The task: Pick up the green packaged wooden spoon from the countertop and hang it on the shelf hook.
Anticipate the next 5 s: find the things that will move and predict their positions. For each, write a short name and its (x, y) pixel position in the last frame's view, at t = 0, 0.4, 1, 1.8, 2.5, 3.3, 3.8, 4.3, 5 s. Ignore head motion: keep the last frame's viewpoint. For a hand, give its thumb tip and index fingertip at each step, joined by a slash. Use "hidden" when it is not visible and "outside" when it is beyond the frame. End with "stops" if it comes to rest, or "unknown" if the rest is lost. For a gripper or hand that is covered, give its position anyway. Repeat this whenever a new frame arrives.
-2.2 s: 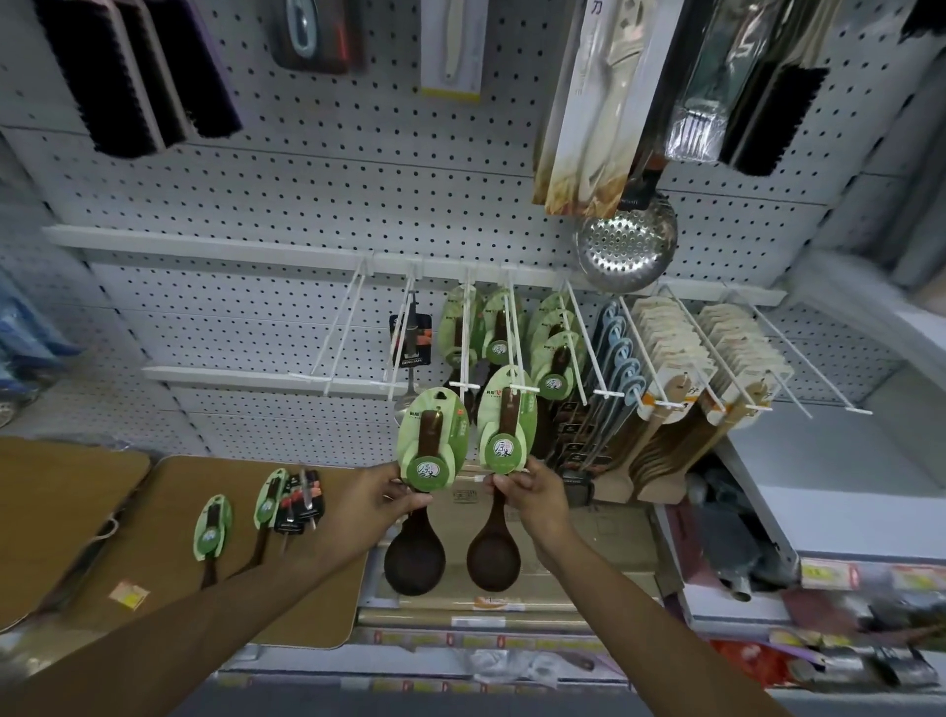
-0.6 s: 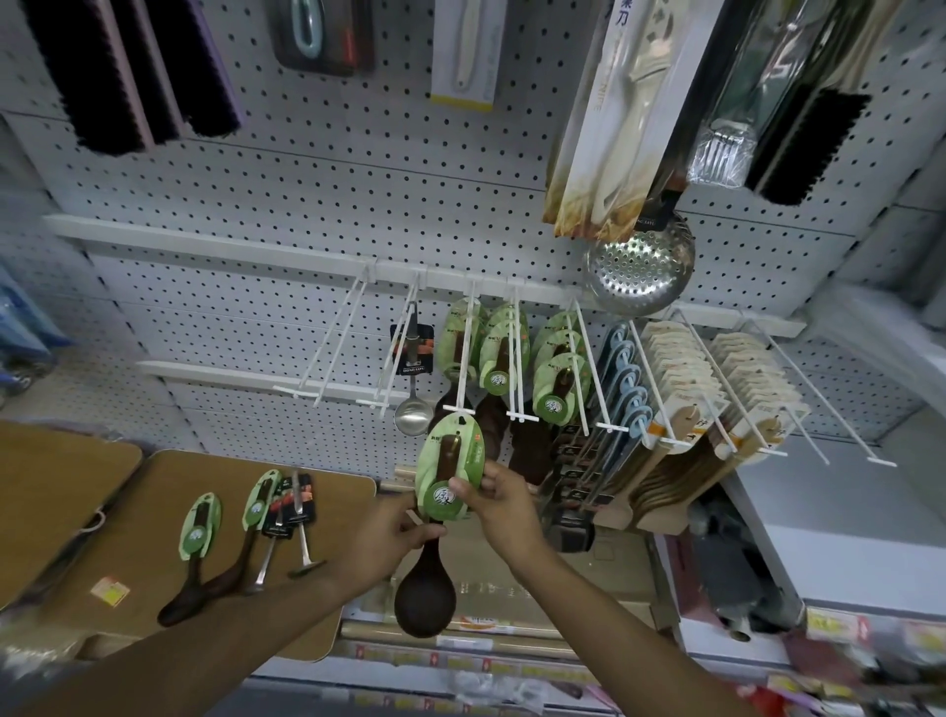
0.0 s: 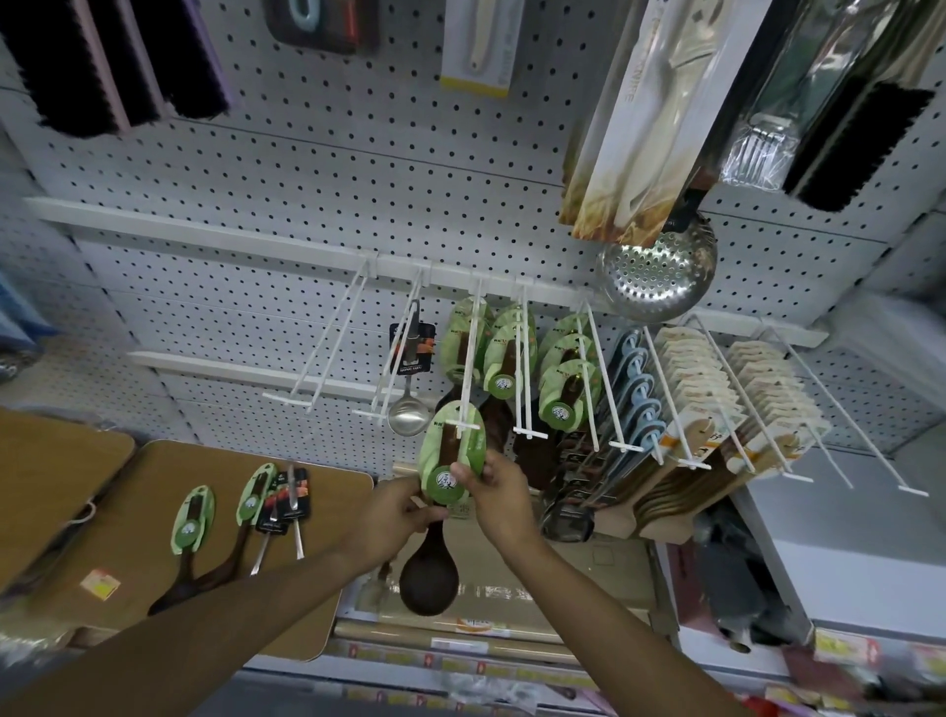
wooden spoon with green card: (443, 492) (451, 439) (454, 400) (459, 391) stops
wooden spoon with green card: (186, 547) (186, 547) (186, 547) (186, 547) (186, 547) (184, 542) (137, 538) (126, 533) (288, 519)
wooden spoon with green card: (244, 525) (244, 525) (244, 525) (244, 525) (244, 525) (227, 517) (193, 506) (193, 494) (360, 533)
left hand: (445, 513)/(447, 499) (450, 460)/(450, 455) (436, 435)/(428, 432) (240, 507)/(248, 465) (117, 582)/(123, 550) (182, 560)/(176, 558) (122, 561)/(122, 538) (130, 547)/(115, 526) (288, 547)/(287, 509)
right hand: (450, 463)/(450, 457) (454, 418)/(458, 407) (468, 416)/(478, 433) (304, 503)/(297, 451) (180, 554)/(196, 516) (209, 548)/(215, 546) (179, 537)/(188, 524) (181, 527)/(200, 518) (344, 539)/(345, 529)

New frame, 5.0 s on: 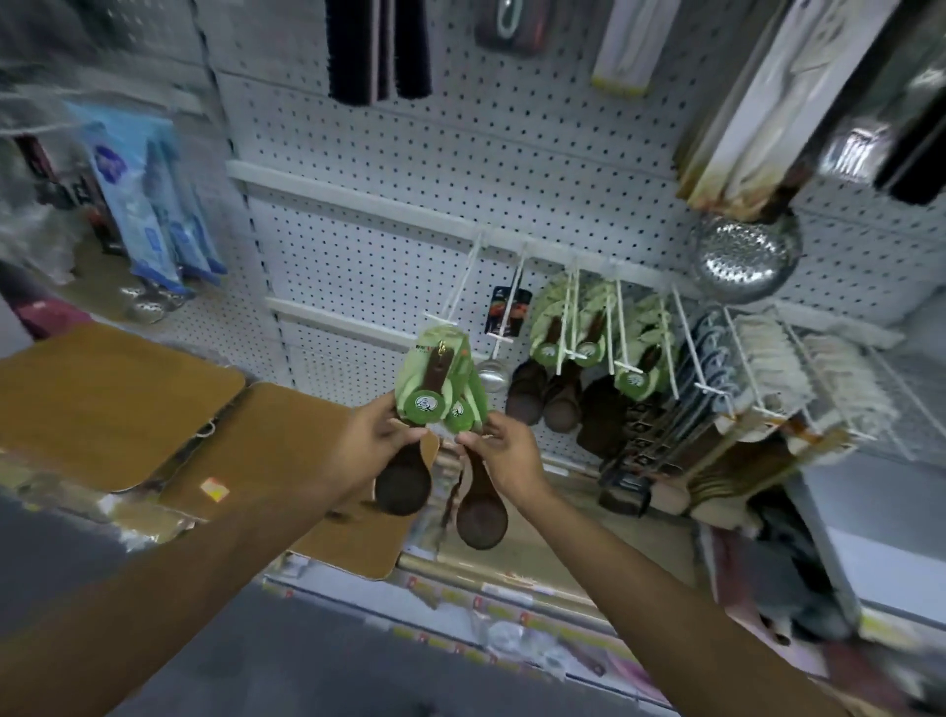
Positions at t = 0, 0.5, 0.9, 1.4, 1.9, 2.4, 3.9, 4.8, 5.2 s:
wooden spoon with green card: (423, 415) (459, 436) (473, 448) (491, 442) (513, 441) (508, 453) (524, 436) (533, 394) (538, 375)
wooden spoon with green card: (470, 441) (532, 461) (564, 463) (575, 458) (587, 418) (582, 384) (583, 374) stops
left hand: (424, 434)/(424, 406) (460, 449)/(469, 422) (474, 462)/(482, 434) (492, 459)/(501, 429) (517, 455)/(524, 428) (510, 464)/(512, 440) (525, 452)/(526, 429) (528, 421)/(520, 408) (471, 419)/(477, 400)
right hand: (461, 440)/(462, 433) (528, 475)/(533, 455) (557, 476)/(557, 466) (570, 468)/(571, 456) (587, 427)/(588, 424) (577, 417)/(597, 413) (537, 415)/(538, 403) (552, 389)/(552, 388) (534, 422)/(532, 397)

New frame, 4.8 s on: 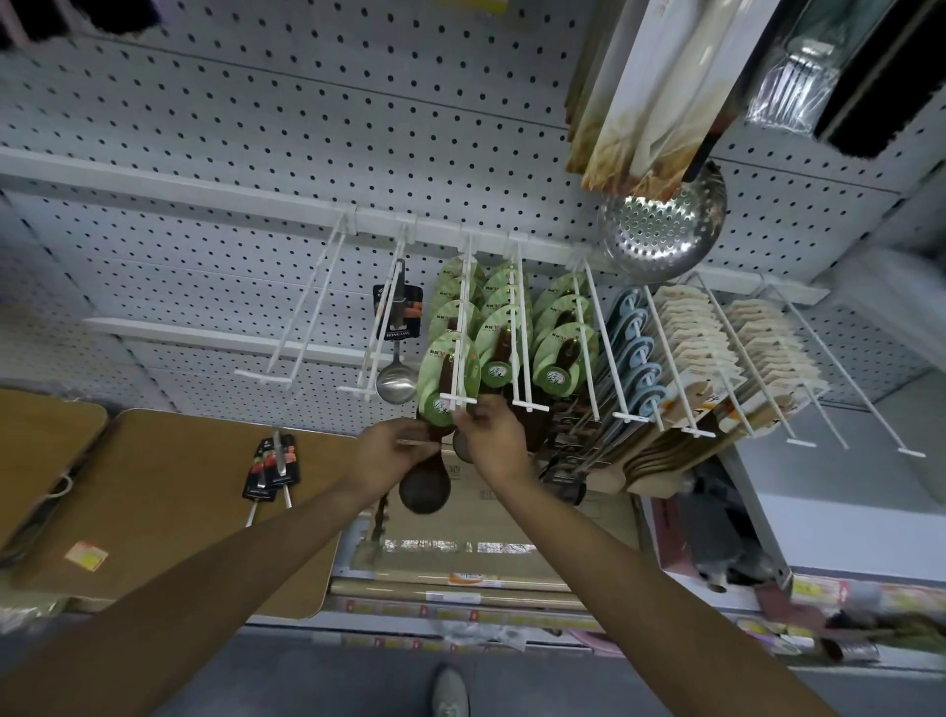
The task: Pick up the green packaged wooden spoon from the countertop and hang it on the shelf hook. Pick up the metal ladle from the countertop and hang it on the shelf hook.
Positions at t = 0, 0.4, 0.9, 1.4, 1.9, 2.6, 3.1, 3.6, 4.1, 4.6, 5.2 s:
wooden spoon with green card: (439, 414) (446, 385) stops
metal ladle with black card: (257, 492) (257, 492) (257, 492) (257, 492) (257, 492) (234, 512) (155, 467) (136, 491) (195, 531) (256, 536) (293, 522)
metal ladle with black card: (284, 475) (284, 475) (284, 475) (284, 475) (284, 475) (276, 482) (196, 437) (217, 470) (320, 514) (371, 511) (379, 497)
left hand: (436, 449)/(427, 431) (357, 472)/(364, 442) (274, 526)/(273, 476) (198, 533)/(199, 494) (220, 523)/(218, 510) (236, 534)/(229, 523) (162, 488)/(160, 486) (145, 508)/(144, 501) (203, 548)/(210, 521) (261, 549)/(271, 521) (293, 536)/(305, 510)
right hand: (457, 412)/(457, 411) (437, 461)/(432, 427) (343, 488)/(319, 452) (260, 514)/(245, 476) (266, 514)/(277, 497) (273, 505)/(280, 487) (195, 452)/(197, 433) (210, 494)/(223, 461) (312, 540)/(315, 509) (368, 536)/(367, 508) (366, 526)/(368, 491)

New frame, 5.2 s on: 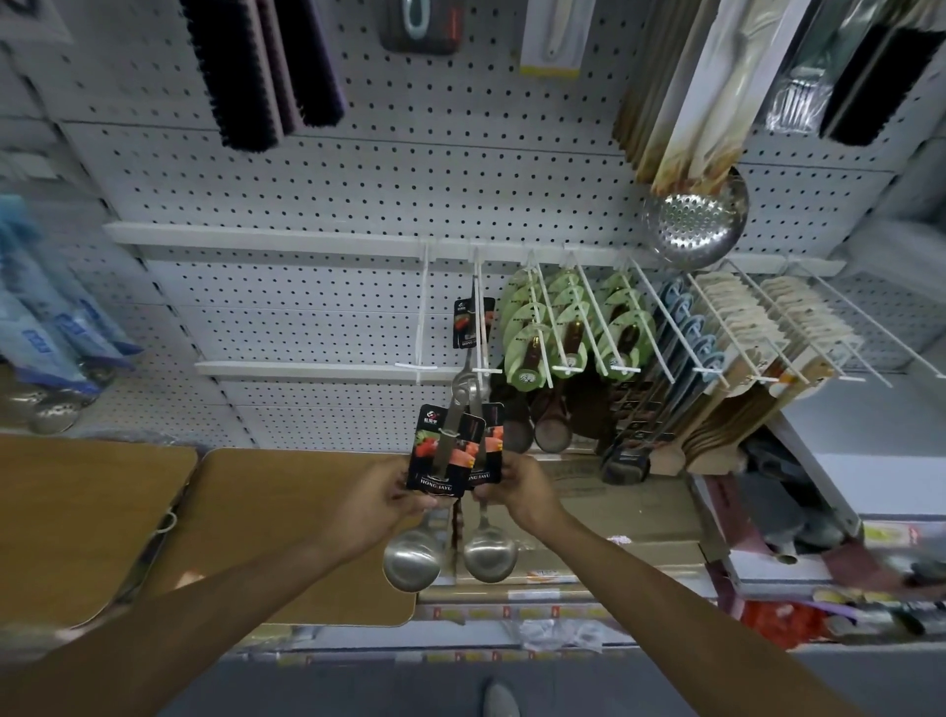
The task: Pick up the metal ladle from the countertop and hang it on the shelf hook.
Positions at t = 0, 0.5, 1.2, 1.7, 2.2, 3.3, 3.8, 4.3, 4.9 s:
metal ladle with black card: (436, 491) (436, 488) (419, 487) (434, 491) (468, 484) (470, 412) (497, 395) stops
metal ladle with black card: (486, 476) (486, 464) (469, 398) (470, 353) (470, 353) (470, 353) (470, 353) (470, 353) hidden
left hand: (437, 503)/(444, 481) (438, 498)/(441, 476) (421, 502)/(423, 486) (435, 505)/(439, 484) (469, 502)/(467, 487) (472, 435)/(470, 422) (452, 444)/(441, 426) (491, 472)/(491, 444) (563, 486)/(558, 438)
right hand: (480, 501)/(477, 472) (479, 492)/(477, 465) (468, 415)/(468, 401) (473, 454)/(459, 440) (474, 440)/(470, 431) (478, 381)/(477, 379) (491, 408)/(500, 402) (587, 457)/(572, 429) (635, 457)/(627, 419)

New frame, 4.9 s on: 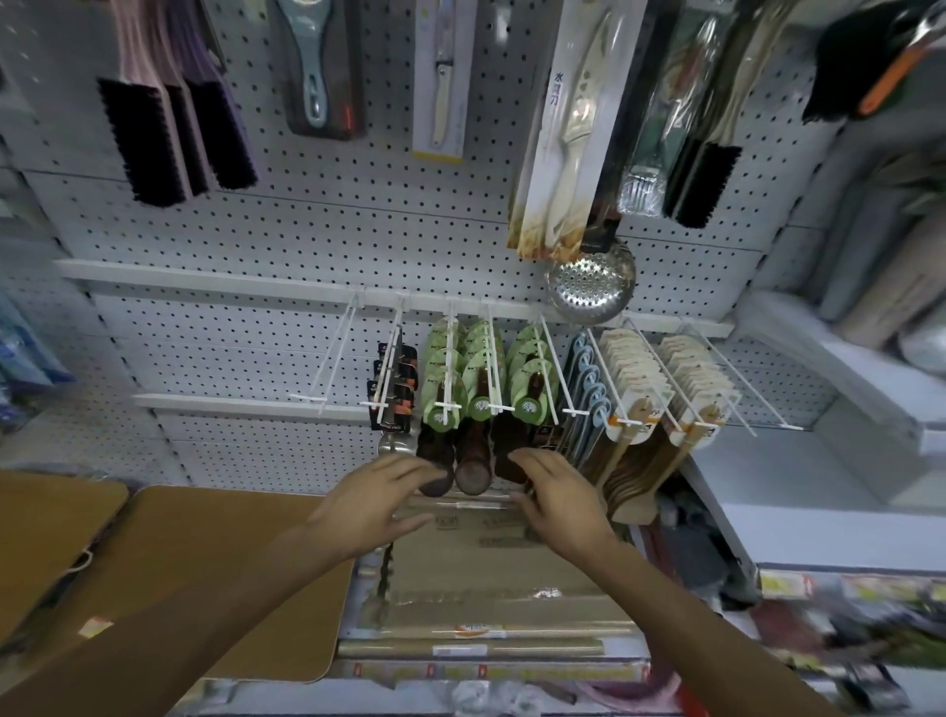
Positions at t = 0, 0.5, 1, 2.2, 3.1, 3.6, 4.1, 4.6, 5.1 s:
left hand: (437, 515)/(445, 471) (438, 455)/(437, 418) (420, 428)/(421, 360) (426, 345)/(437, 344) (430, 353)/(438, 344) (429, 356)/(441, 358) (416, 366)/(434, 367) (418, 384)/(443, 355) (421, 383)/(431, 382)
right hand: (515, 492)/(511, 455) (521, 440)/(515, 402) (517, 397)/(514, 348) (495, 347)/(489, 336) (511, 361)/(500, 342) (504, 355)/(495, 349) (517, 371)/(498, 361) (513, 393)/(505, 362) (510, 385)/(500, 391)

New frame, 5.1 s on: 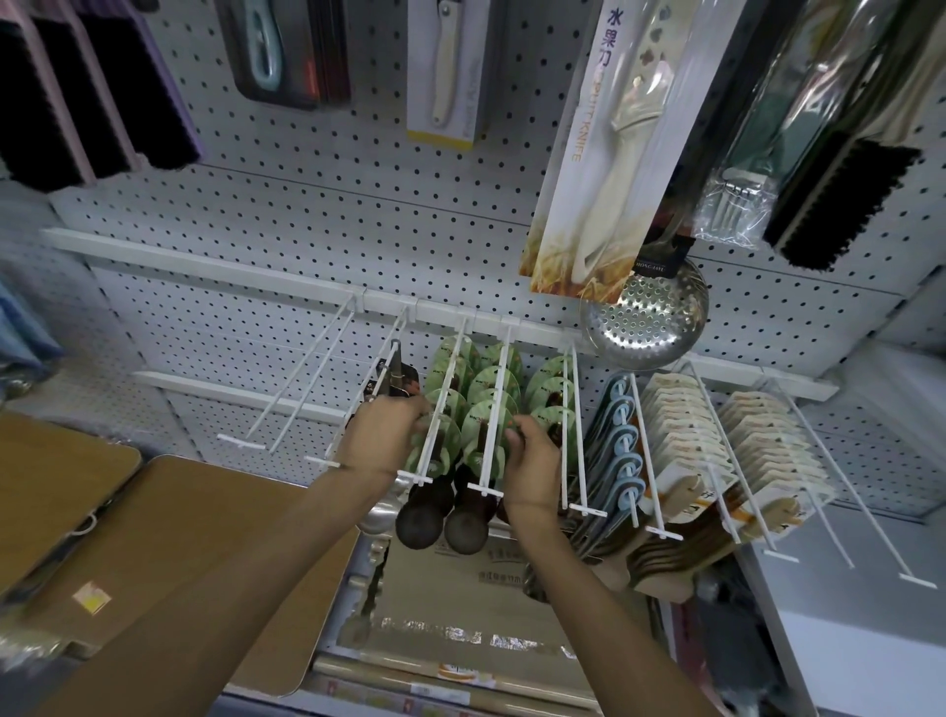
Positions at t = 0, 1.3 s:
right hand: (520, 433)/(507, 439) (517, 464)/(498, 452)

